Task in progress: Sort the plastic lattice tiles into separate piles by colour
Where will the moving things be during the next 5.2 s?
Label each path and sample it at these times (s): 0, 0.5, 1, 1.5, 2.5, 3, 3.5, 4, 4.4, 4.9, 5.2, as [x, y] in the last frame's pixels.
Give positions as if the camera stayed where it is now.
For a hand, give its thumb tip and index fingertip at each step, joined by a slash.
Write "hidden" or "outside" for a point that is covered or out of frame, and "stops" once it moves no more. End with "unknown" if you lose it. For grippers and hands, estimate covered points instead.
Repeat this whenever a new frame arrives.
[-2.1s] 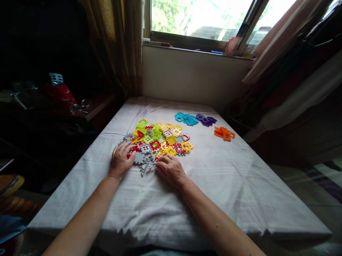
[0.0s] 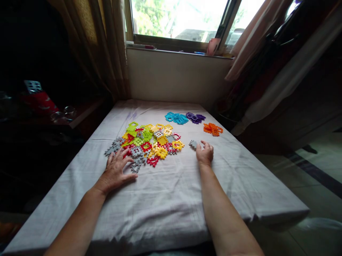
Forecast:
grey open frame tile: [137, 165] [137, 165] [131, 161] [141, 151] [195, 141] [194, 142] [195, 144] hidden hidden hidden hidden
grey lattice tile: hidden hidden hidden hidden hidden [137, 152] [138, 146] [180, 138] [196, 143] [189, 135] [189, 135]
grey lattice tile: hidden hidden hidden hidden hidden hidden hidden hidden [139, 154] [139, 147] [146, 150]
left hand: [135, 174]/[133, 164] [139, 173]/[134, 161] [133, 168]/[129, 158] [143, 160]/[137, 148] [133, 151]/[132, 146] [139, 157]/[136, 148] [136, 148]/[136, 147] [140, 151]/[138, 144] [137, 157]/[137, 148] [134, 148]/[134, 148] [140, 150]/[141, 150]
right hand: [199, 144]/[201, 142] [187, 147]/[185, 143] [182, 148]/[179, 145] [173, 150]/[169, 147] [199, 141]/[202, 142] [196, 142]/[195, 143] [175, 146]/[174, 143] [185, 141]/[185, 140] [203, 143]/[204, 143] [195, 141]/[194, 140] [172, 147]/[170, 145]

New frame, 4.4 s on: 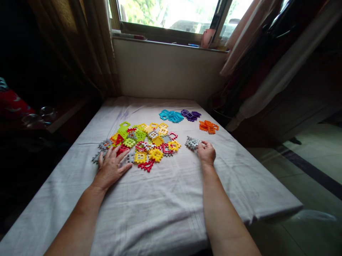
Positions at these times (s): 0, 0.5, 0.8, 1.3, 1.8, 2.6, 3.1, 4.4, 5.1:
grey lattice tile: [192, 144] [185, 137] [185, 137] [185, 137] hidden hidden hidden hidden hidden
grey lattice tile: [131, 158] [130, 151] [138, 155] [149, 156] [193, 143] [193, 142] [193, 142] hidden hidden
grey window tile: hidden hidden [106, 154] [106, 154] [106, 154] [107, 153] [143, 155] [195, 140] [193, 141]
solid grey square tile: hidden hidden hidden hidden hidden hidden [101, 155] [99, 159] [129, 149]
left hand: [129, 162]/[129, 151] [124, 153]/[126, 152] [131, 155]/[132, 154] [143, 160]/[145, 155] [94, 149]/[88, 146] [110, 154]/[107, 151] [141, 158]/[139, 155] [98, 155]/[93, 157] [126, 151]/[123, 149]
right hand: [199, 142]/[200, 141] [190, 141]/[190, 140] [167, 149]/[165, 147] [152, 157]/[150, 156] [199, 138]/[200, 138] [202, 141]/[202, 140] [160, 153]/[157, 153] [200, 140]/[200, 141] [173, 146]/[170, 146]

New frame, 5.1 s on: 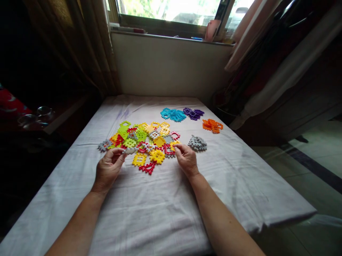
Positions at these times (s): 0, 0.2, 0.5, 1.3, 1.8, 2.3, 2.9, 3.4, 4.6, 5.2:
solid grey square tile: [130, 151] [143, 156] [149, 158] [196, 145] [198, 140] [197, 140] [197, 140] [197, 140] hidden hidden
grey window tile: [105, 146] [105, 146] [105, 146] [105, 146] [105, 146] [129, 145] [169, 146] [205, 143] hidden hidden
small grey lattice tile: hidden hidden hidden [149, 147] [149, 147] [149, 147] [149, 147] [149, 147] [151, 145] [208, 143]
left hand: [126, 154]/[123, 151] [137, 160]/[137, 157] [142, 163]/[144, 160] [102, 149]/[96, 143] [107, 150]/[100, 143] [128, 153]/[123, 139] [150, 162]/[150, 147] [137, 157]/[137, 146] [124, 154]/[127, 149] [157, 169]/[158, 155]
right hand: [176, 148]/[173, 147] [157, 157]/[154, 153] [154, 159]/[151, 157] [201, 141]/[202, 142] [203, 142]/[202, 142] [185, 145]/[183, 144] [174, 147]/[173, 142] [212, 142]/[213, 141] [148, 148]/[149, 143] [208, 142]/[210, 143]

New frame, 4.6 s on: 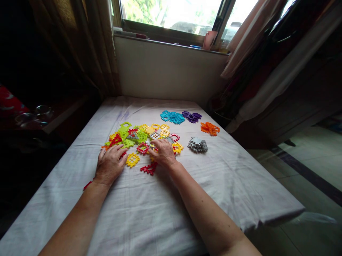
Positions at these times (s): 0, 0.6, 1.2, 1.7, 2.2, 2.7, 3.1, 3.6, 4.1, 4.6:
small grey lattice tile: [153, 146] [207, 145] [208, 147] [208, 147] [208, 147] hidden hidden hidden hidden hidden
solid grey square tile: hidden [171, 155] [170, 155] [169, 154] [167, 154] [198, 146] [196, 141] [187, 127] hidden hidden
yellow lattice tile: hidden [160, 157] [146, 156] [144, 154] hidden hidden hidden hidden hidden hidden
left hand: [126, 154]/[127, 150] [158, 170]/[159, 156] [146, 166]/[148, 160] [148, 166]/[150, 153] [149, 168]/[152, 162] stops
right hand: [149, 149]/[150, 144] [207, 144]/[208, 144] [169, 155]/[169, 152] [163, 155]/[160, 151] [165, 157]/[165, 159] [203, 143]/[201, 143] [188, 148]/[199, 137] [182, 131]/[187, 124] [175, 134]/[175, 131] [169, 139]/[169, 138]

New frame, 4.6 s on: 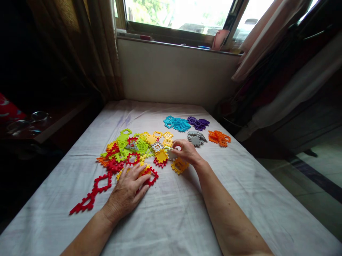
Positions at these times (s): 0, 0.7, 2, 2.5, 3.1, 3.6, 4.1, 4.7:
solid grey square tile: [173, 153] [197, 137] [196, 139] hidden hidden hidden hidden hidden
pale grey lattice tile: [157, 146] [157, 146] [154, 149] [185, 137] [188, 138] hidden hidden hidden
right hand: [172, 150]/[173, 150] [200, 141]/[201, 140] [158, 151]/[156, 150] [187, 139]/[187, 135] [185, 145]/[182, 144] [139, 148]/[138, 143] [142, 143]/[139, 141] [138, 149]/[131, 141]

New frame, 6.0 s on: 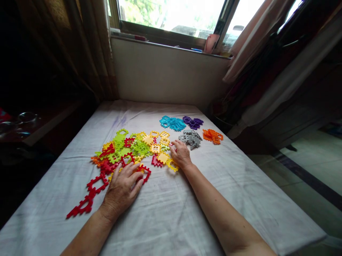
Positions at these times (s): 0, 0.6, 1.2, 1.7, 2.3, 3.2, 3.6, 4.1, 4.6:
solid yellow square tile: [164, 158] [164, 158] [164, 158] [163, 167] [182, 156] stops
yellow round-hole tile: [173, 165] [173, 165] [173, 165] [173, 165] [173, 165] [173, 165] [172, 181] [181, 155] [177, 153]
left hand: [142, 180]/[143, 177] [142, 180]/[142, 167] [125, 171]/[121, 158] [126, 171]/[126, 161] [127, 171]/[128, 161] [128, 171]/[128, 163] stops
right hand: [171, 147]/[169, 143] [153, 133]/[157, 129] [149, 145]/[147, 138] [161, 175]/[160, 164] [181, 162]/[180, 154] [166, 160]/[163, 156] [175, 179]/[173, 172] [183, 153]/[184, 154] [179, 162]/[183, 152]

